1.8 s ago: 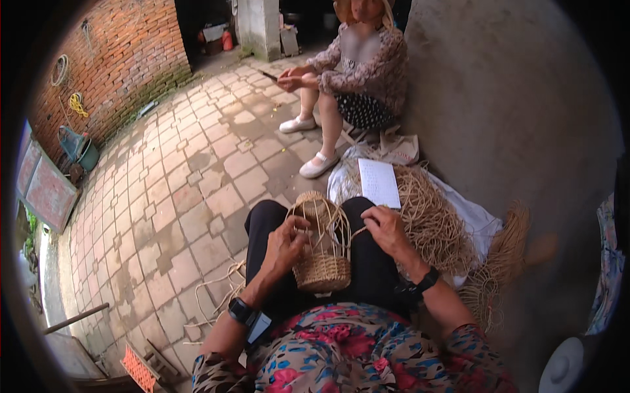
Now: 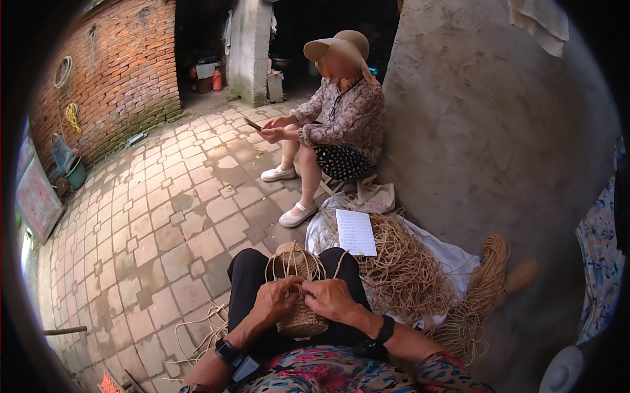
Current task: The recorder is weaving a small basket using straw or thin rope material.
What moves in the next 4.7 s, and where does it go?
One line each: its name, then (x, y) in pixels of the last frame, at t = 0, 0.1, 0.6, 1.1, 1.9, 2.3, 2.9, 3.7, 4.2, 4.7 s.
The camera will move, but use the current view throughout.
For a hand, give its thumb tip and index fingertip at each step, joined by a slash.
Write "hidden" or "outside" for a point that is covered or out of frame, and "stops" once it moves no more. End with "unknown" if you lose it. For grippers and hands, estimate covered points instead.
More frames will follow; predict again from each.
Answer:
twisted straw weaving strand: (341, 262) (340, 263) (340, 263) (338, 266) (338, 262) (332, 268) (324, 271) (324, 267) (334, 264) (334, 265)
left hand: (294, 296)/(301, 278) (294, 297)/(302, 278) (297, 295)/(306, 281) (290, 301)/(293, 295) (283, 298)/(287, 289) (278, 299)/(283, 287) (281, 296)/(287, 284) (290, 299)/(291, 298) (288, 303)/(289, 303) (289, 303)/(289, 303)
right hand: (306, 297)/(306, 292) (307, 296)/(308, 293) (310, 296)/(311, 291) (309, 299)/(309, 293) (303, 290)/(301, 285) (298, 291)/(297, 291) (300, 295)/(291, 292) (308, 290)/(299, 281) (305, 296)/(302, 293) (303, 298)/(302, 294)

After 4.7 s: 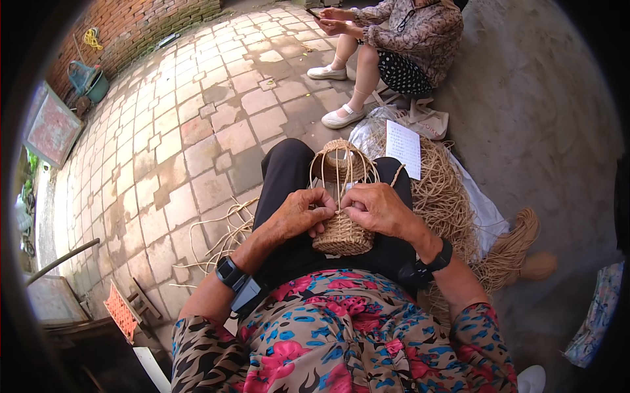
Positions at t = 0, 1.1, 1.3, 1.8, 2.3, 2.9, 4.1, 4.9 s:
twisted straw weaving strand: (396, 177) (394, 182) (396, 180) (395, 190) (392, 184) (376, 225) (345, 209) (384, 222)
left hand: (331, 212)/(330, 213) (336, 214)/(328, 216) (335, 214)/(326, 217) (324, 215)/(316, 218) (313, 213)/(307, 213) (315, 216)/(308, 218) (333, 203)/(338, 210) (311, 213)/(314, 202)
right hand: (351, 209)/(350, 205) (368, 216)/(370, 214) (377, 207)/(374, 205) (390, 216)/(388, 202) (383, 210)/(387, 187) (389, 228)/(390, 225) (357, 216)/(357, 211) (382, 221)/(391, 231)

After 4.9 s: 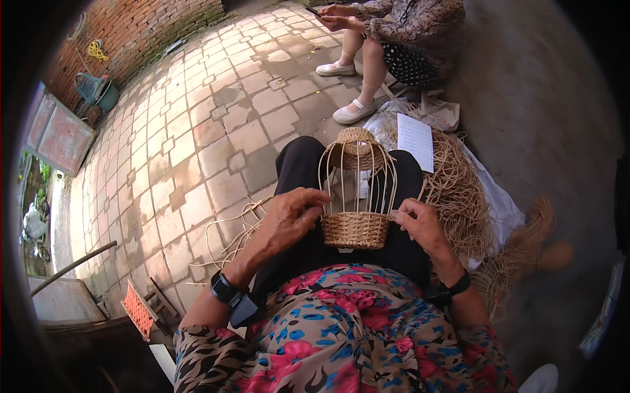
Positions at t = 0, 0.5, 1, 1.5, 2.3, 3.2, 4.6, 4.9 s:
twisted straw weaving strand: (394, 215) (397, 217) (406, 205) (380, 170) (351, 170) (398, 207) (422, 205) (381, 206)
left hand: (318, 207)/(322, 197) (365, 214)/(367, 209) (361, 211)/(368, 205) (340, 210)/(338, 203) (316, 190)/(321, 181) (357, 200)/(358, 197) (347, 204)/(336, 209) (339, 194)/(338, 200)
right hand: (391, 214)/(401, 224) (402, 213)/(408, 219) (406, 200)/(396, 204) (396, 161)/(392, 164) (354, 182)/(356, 174) (398, 230)/(393, 237) (355, 182)/(353, 173) (386, 205)/(390, 203)

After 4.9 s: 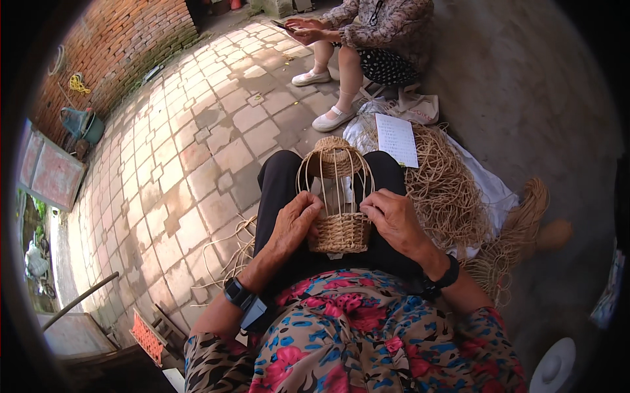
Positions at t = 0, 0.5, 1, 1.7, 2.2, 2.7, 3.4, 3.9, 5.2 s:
twisted straw weaving strand: (361, 210) (371, 211) (393, 193) (392, 209) (357, 159) (362, 163) (399, 164) (355, 152) (392, 222)
left hand: (319, 204)/(319, 210) (339, 207)/(345, 198) (327, 213)/(326, 212) (341, 215)/(335, 211) (342, 209)/(337, 203) (334, 214)/(335, 205) (346, 213)/(358, 197) (325, 206)/(325, 197) (352, 203)/(358, 197)
right hand: (365, 209)/(369, 206) (372, 208)/(381, 211) (391, 195)/(377, 200) (382, 212)/(378, 214) (344, 180)/(346, 177) (362, 189)/(358, 174) (390, 183)/(391, 184) (359, 180)/(362, 168) (368, 178)/(374, 164)

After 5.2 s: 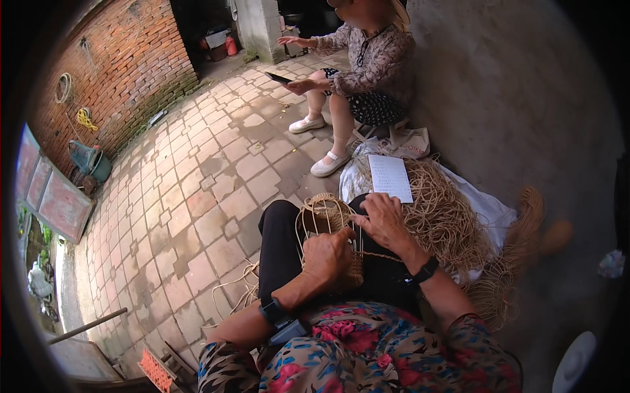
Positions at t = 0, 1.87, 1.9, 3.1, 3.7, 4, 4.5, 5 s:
twisted straw weaving strand: (380, 256) (380, 256) (380, 256) (337, 260) (362, 255) (374, 252) (393, 246) (396, 247)
left hand: (346, 243)/(351, 237) (305, 220)/(302, 206) (292, 216)/(289, 202) (321, 250)/(323, 244) (334, 262)/(331, 260) (334, 260)/(335, 256) (332, 268)/(335, 260) (308, 243)/(309, 234)
right hand: (360, 219)/(364, 206) (442, 218)/(442, 214) (425, 214)/(424, 212) (345, 266)/(346, 256) (343, 233)/(349, 227) (356, 258)/(349, 247) (342, 262)/(344, 255) (347, 255)/(352, 253)

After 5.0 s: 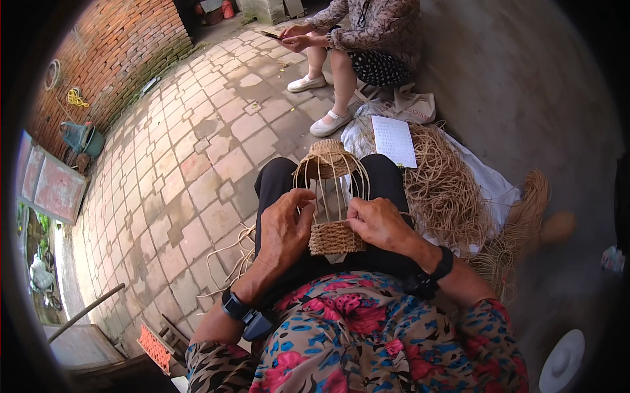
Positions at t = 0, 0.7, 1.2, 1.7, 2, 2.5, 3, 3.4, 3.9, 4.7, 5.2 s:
twisted straw weaving strand: (405, 214) (373, 216) (392, 197) (356, 160) (377, 173) (366, 203) (361, 158) (357, 192) (372, 154) (368, 151) (368, 151)
left hand: (308, 206)/(309, 196) (319, 220)/(322, 209) (343, 212)/(347, 199) (328, 220)/(318, 225) (333, 221)/(318, 223) (311, 208)/(307, 205) (340, 218)/(345, 211) (325, 226)/(327, 219) (311, 162)/(310, 149) (247, 161)/(245, 154) (344, 218)/(350, 207)
right hand: (350, 221)/(356, 218) (381, 218)/(381, 212) (386, 198)/(376, 202) (343, 175)/(340, 176) (333, 194)/(335, 184) (377, 213)/(372, 211) (359, 179)/(361, 177) (366, 202)/(367, 191) (368, 205)/(373, 200) (364, 196)/(372, 193) (374, 186)/(381, 166)

